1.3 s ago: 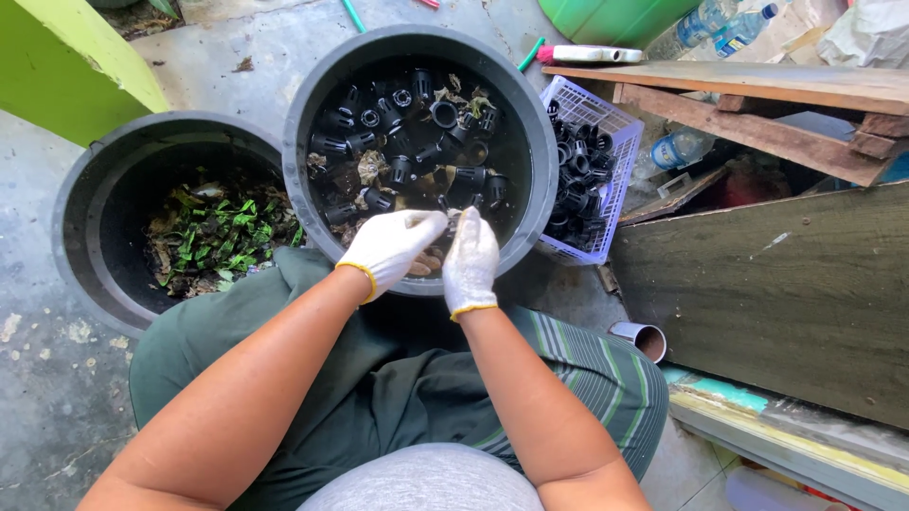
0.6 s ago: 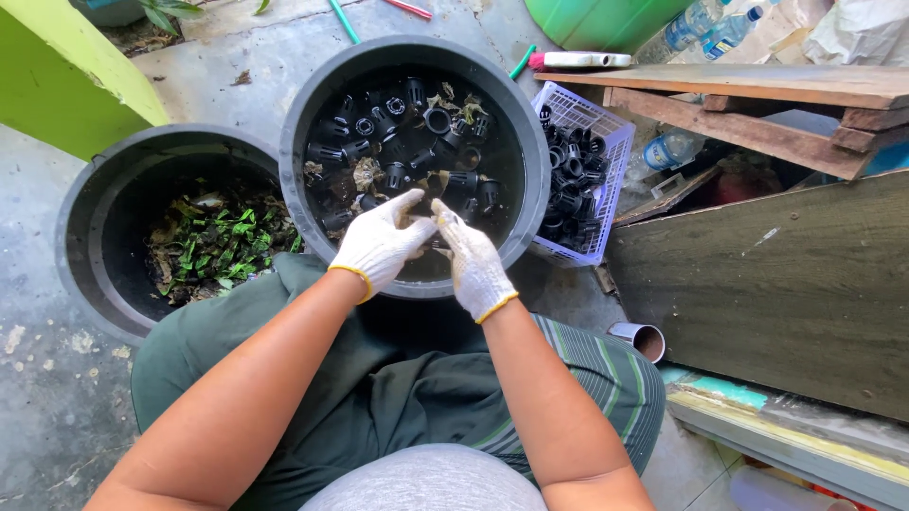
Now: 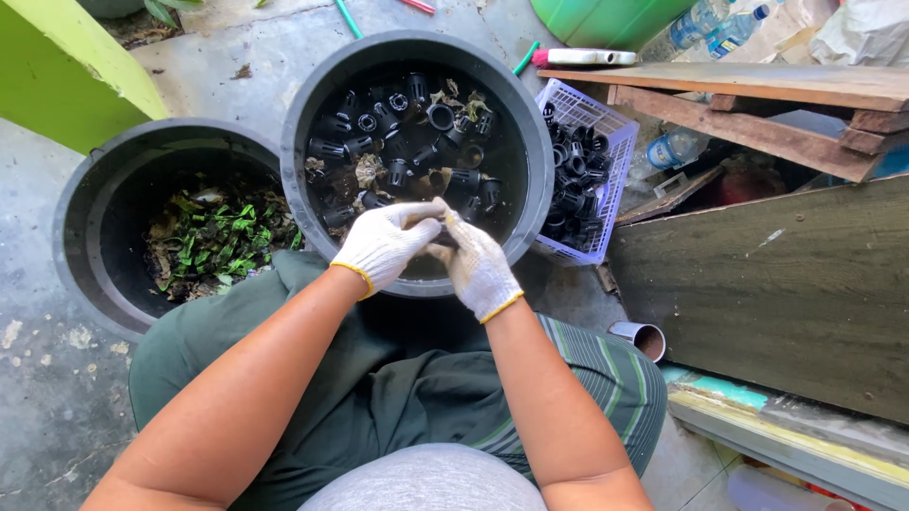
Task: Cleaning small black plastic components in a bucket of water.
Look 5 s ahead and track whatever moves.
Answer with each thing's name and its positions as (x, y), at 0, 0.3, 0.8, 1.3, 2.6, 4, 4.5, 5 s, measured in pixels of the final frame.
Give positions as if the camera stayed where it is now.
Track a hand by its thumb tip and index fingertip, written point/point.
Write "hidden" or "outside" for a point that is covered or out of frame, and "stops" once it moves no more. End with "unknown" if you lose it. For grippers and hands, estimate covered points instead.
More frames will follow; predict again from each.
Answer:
small black plastic net pot: (442, 231) (439, 216) (436, 225) (443, 221) (445, 217) (449, 217) (605, 167) hidden
left hand: (438, 228)/(442, 212) (441, 229)/(436, 183) (418, 198)/(419, 218) (414, 210)/(418, 208) (418, 193)/(422, 208) (423, 227)/(412, 211) (416, 220)/(409, 210) (404, 212)/(397, 208)
right hand: (457, 217)/(436, 201) (464, 216)/(451, 213) (459, 224)/(442, 228) (459, 220)/(451, 212) (469, 219)/(463, 223) (459, 233)/(464, 233) (622, 171)/(611, 183) (470, 212)/(475, 211)

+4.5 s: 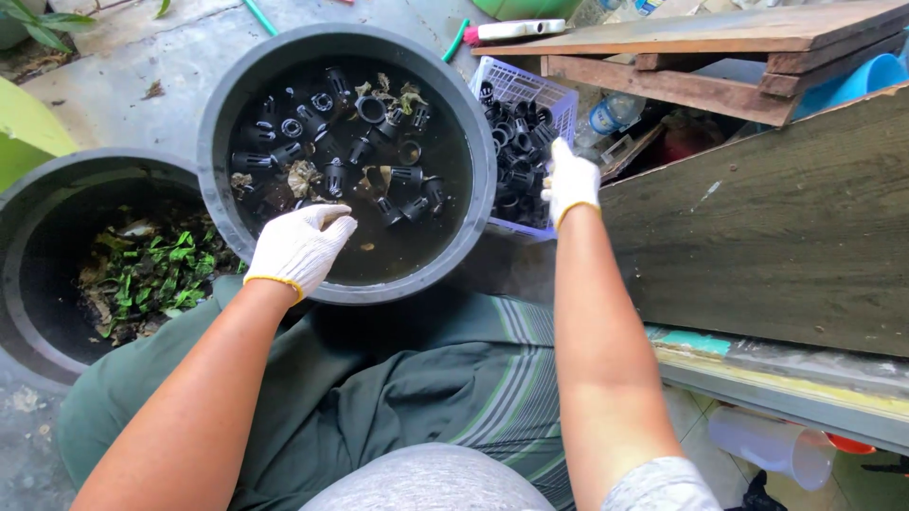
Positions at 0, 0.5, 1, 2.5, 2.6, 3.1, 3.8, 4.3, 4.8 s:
small black plastic net pot: (415, 209) (415, 209) (400, 204) (364, 229) (362, 226) (361, 222) (364, 218) (366, 224) (376, 217)
left hand: (352, 223)/(346, 213) (338, 216)/(333, 213) (334, 218)/(330, 212) (368, 229)/(370, 218) (375, 235)/(370, 209) (361, 220)/(367, 218) (373, 231)/(367, 204) (381, 237)/(372, 209) (382, 242)/(362, 184)
right hand: (560, 141)/(552, 154) (414, 205)/(420, 203) (431, 204)/(434, 203) (376, 211)/(369, 200) (376, 213)/(367, 204) (374, 217)/(371, 200) (380, 218)/(371, 208) (391, 204)/(359, 207) (402, 194)/(367, 200)

